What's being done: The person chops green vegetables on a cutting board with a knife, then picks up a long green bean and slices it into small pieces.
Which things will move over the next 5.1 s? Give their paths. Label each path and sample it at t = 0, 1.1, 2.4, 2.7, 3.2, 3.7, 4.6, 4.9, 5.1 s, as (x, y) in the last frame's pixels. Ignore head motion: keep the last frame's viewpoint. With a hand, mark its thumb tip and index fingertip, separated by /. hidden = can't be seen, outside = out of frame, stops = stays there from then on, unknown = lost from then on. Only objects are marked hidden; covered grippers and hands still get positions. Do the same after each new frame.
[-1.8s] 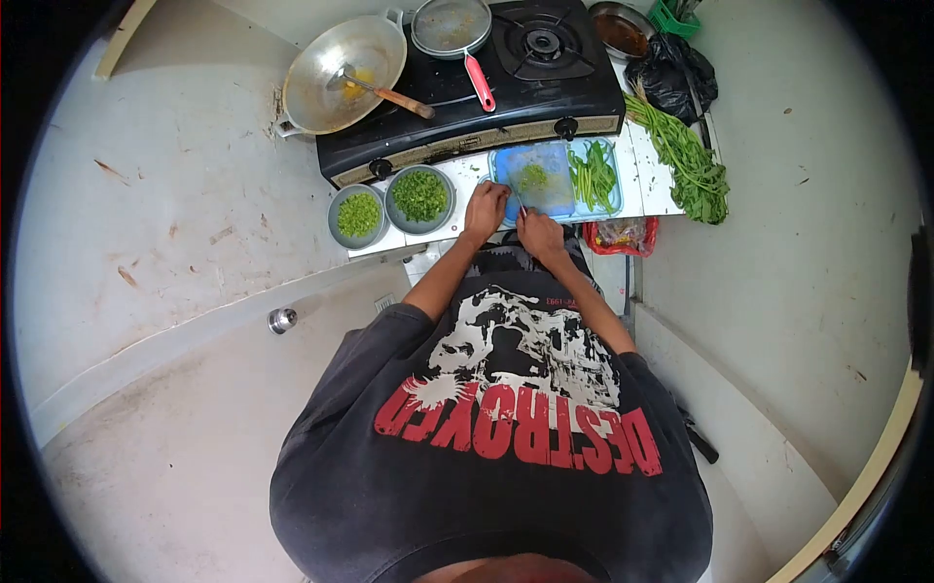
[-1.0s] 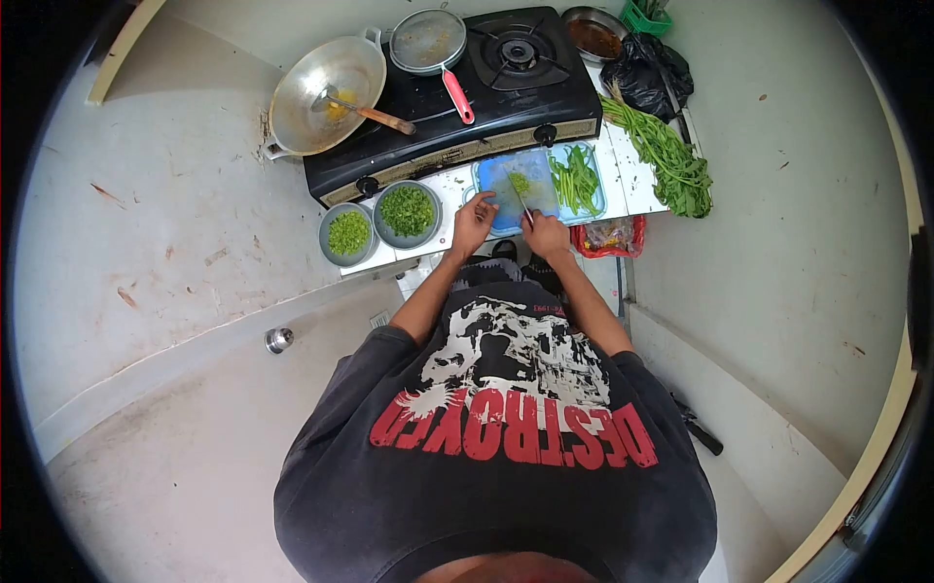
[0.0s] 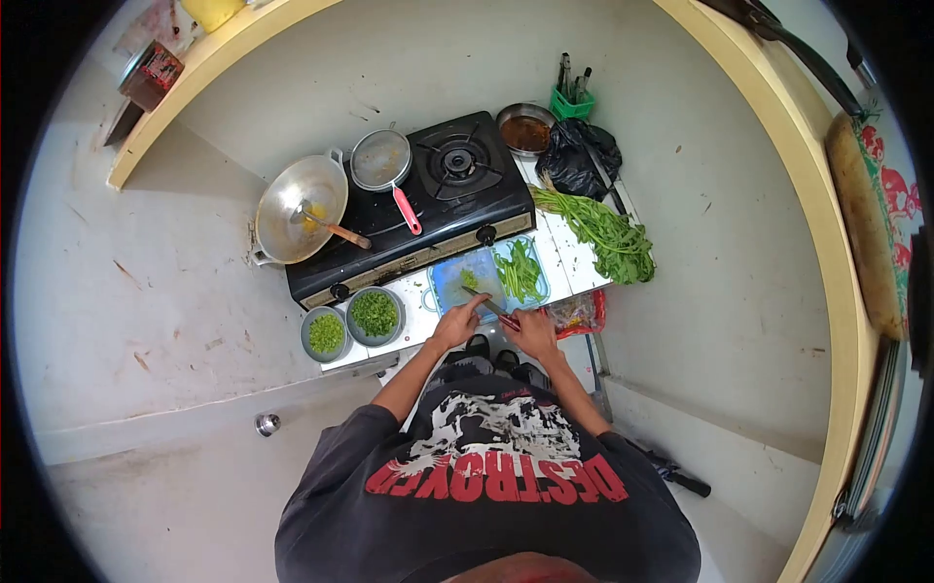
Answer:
red-handled kitchen knife: (493, 308) (462, 298) (551, 341) (554, 333) (558, 331) (573, 315) (557, 291) (538, 291) (522, 295)
long green bean-like stalks: (508, 275) (508, 275) (508, 275) (518, 279) (513, 282) (531, 279) (525, 293) (508, 300) (494, 310)
left hand: (477, 318)/(488, 296) (419, 310)/(424, 291) (503, 287)/(510, 291) (504, 288)/(511, 292) (501, 290)/(512, 294) (535, 270)/(538, 268) (531, 282)/(533, 274) (510, 291)/(508, 283) (496, 305)/(497, 297)
right hand: (505, 327)/(517, 323) (464, 310)/(476, 310) (539, 354)/(537, 362) (544, 345)/(541, 354) (548, 343)/(547, 350) (561, 325)/(556, 327) (532, 303)/(540, 301) (511, 314)/(522, 309) (498, 324)/(508, 317)

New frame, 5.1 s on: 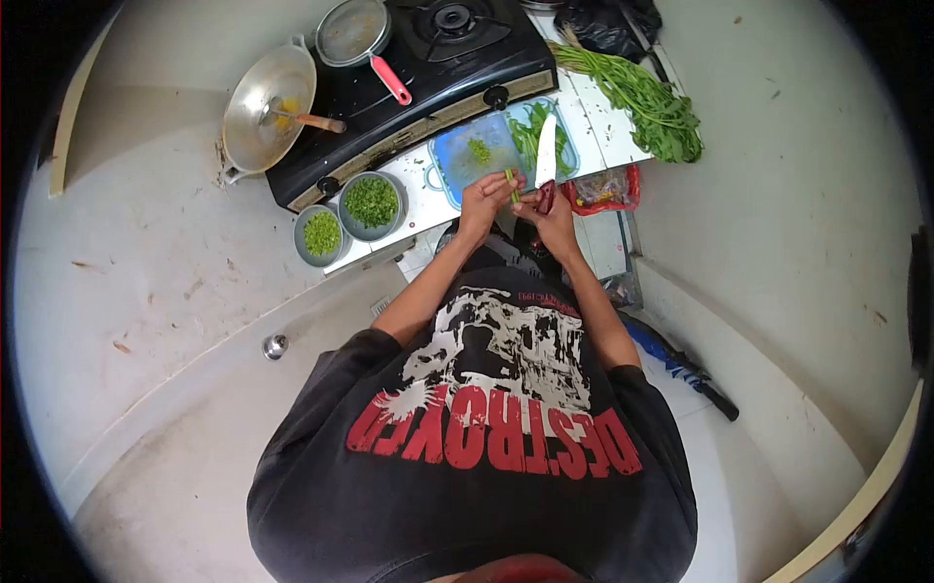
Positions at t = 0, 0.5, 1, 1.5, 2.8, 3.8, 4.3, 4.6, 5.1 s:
red-handled kitchen knife: (546, 169) (509, 181) (505, 190) (499, 191) (488, 190) (478, 182) (473, 174) stops
long green bean-like stalks: (512, 187) (462, 183) (469, 176) (470, 175) (471, 172) (466, 172) stops
left hand: (513, 182)/(514, 171) (461, 189)/(456, 185) (464, 178)/(461, 167) stops
right hand: (517, 205)/(529, 196) (506, 201)/(508, 208) (504, 208)/(513, 216) (503, 207)/(516, 213) (491, 209)/(505, 210) (482, 199)/(498, 199) (478, 192)/(494, 192) (473, 185)/(489, 187) (472, 183)/(488, 188)

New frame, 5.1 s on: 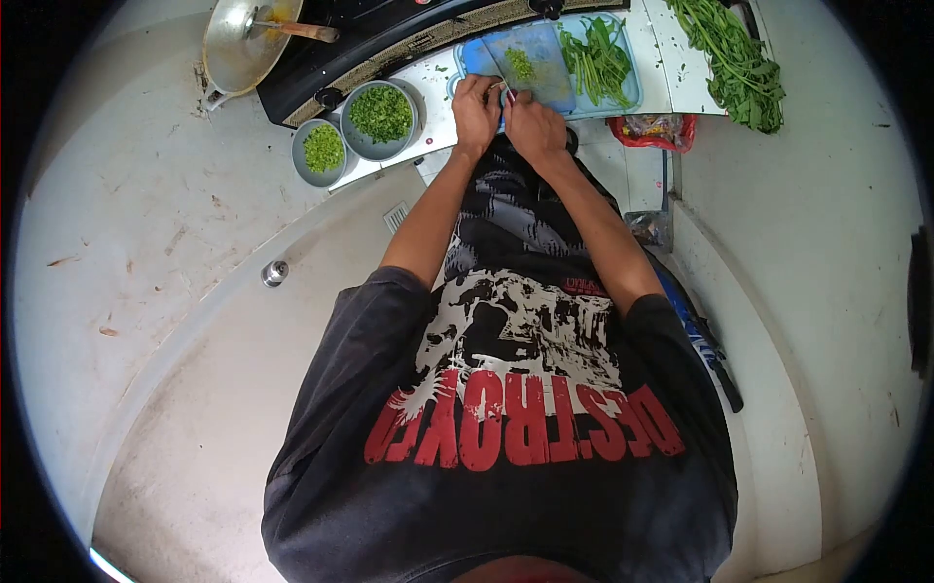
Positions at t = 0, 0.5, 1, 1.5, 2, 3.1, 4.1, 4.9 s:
red-handled kitchen knife: (504, 83) (518, 107) (508, 92) (506, 89) (515, 103) (511, 99) (507, 95) (516, 107)
right hand: (507, 101)/(526, 108) (522, 127)/(539, 134) (510, 113)/(529, 118) (507, 107)/(526, 113) (518, 122)/(536, 127) (513, 121)/(531, 126) (508, 116)/(527, 120) (519, 129)/(537, 134)

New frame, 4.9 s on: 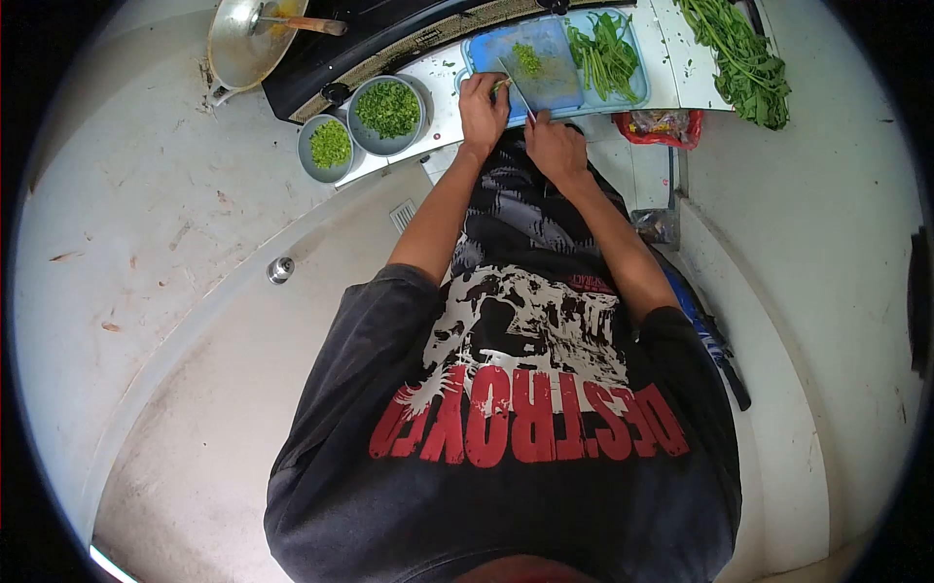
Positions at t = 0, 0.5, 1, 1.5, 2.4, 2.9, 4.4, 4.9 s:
red-handled kitchen knife: (524, 102) (522, 98) (525, 104) (522, 91) (521, 101) (523, 101) (512, 85) (515, 91)
right hand: (528, 123)/(545, 128) (526, 118)/(543, 124) (530, 125)/(546, 128) (524, 112)/(541, 116) (524, 122)/(542, 125) (525, 120)/(544, 123) (516, 107)/(533, 112) (518, 110)/(535, 117)

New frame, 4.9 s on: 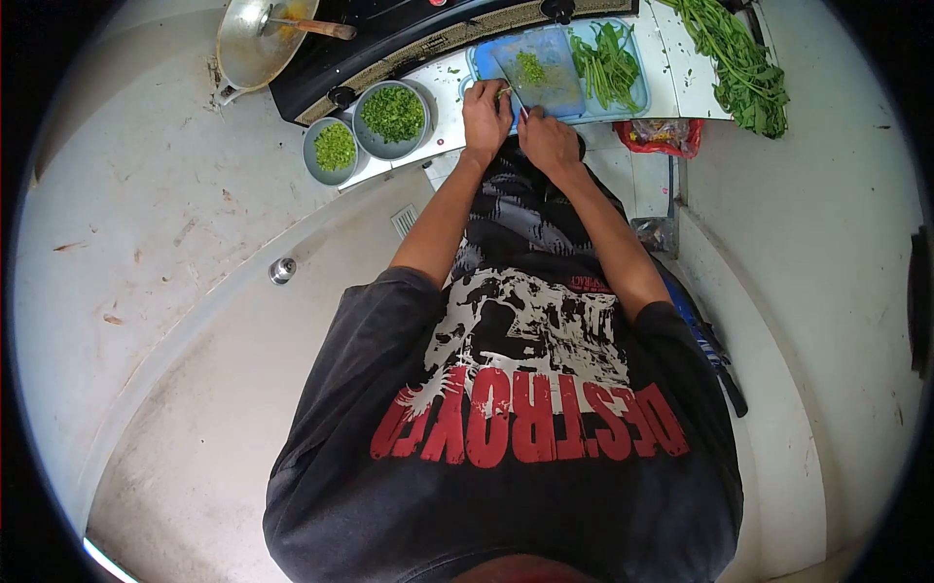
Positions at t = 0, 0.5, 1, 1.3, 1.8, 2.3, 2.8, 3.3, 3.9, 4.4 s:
right hand: (521, 117)/(537, 124) (533, 132)/(550, 135) (522, 125)/(540, 129) (514, 114)/(532, 116) (520, 121)/(538, 125) (533, 132)/(550, 136) (518, 121)/(536, 125) (524, 132)/(542, 135) (531, 131)/(547, 135) (515, 115)/(531, 117)

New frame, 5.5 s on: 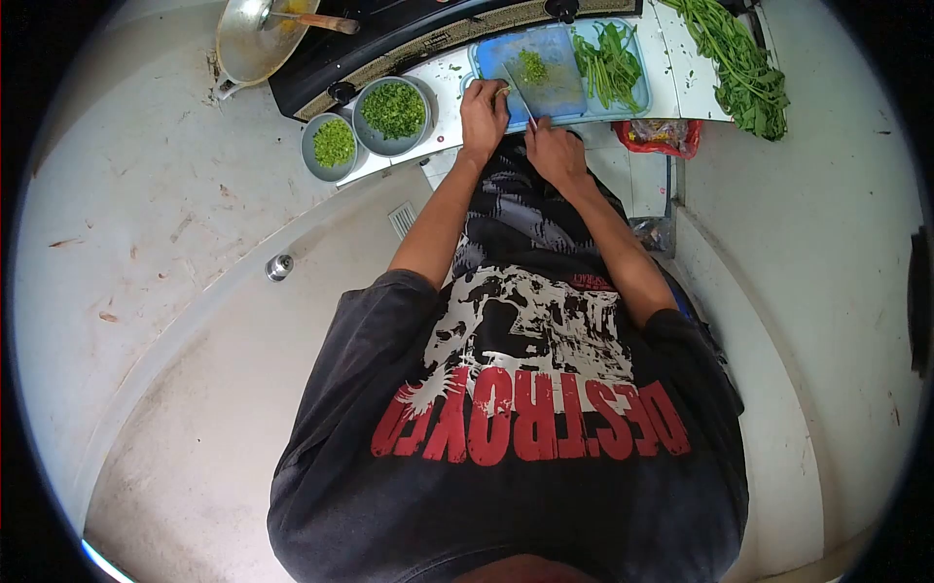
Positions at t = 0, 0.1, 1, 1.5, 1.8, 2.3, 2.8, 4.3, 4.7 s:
red-handled kitchen knife: (525, 106) (522, 103) (519, 103) (530, 112) (518, 104) (521, 108) (514, 95) (521, 108) (510, 92)
right hand: (528, 130)/(545, 133) (524, 126)/(541, 130) (520, 122)/(538, 128) (535, 135)/(551, 139) (521, 125)/(536, 129) (523, 129)/(540, 132) (518, 117)/(534, 120) (523, 128)/(540, 131) (514, 112)/(531, 115)

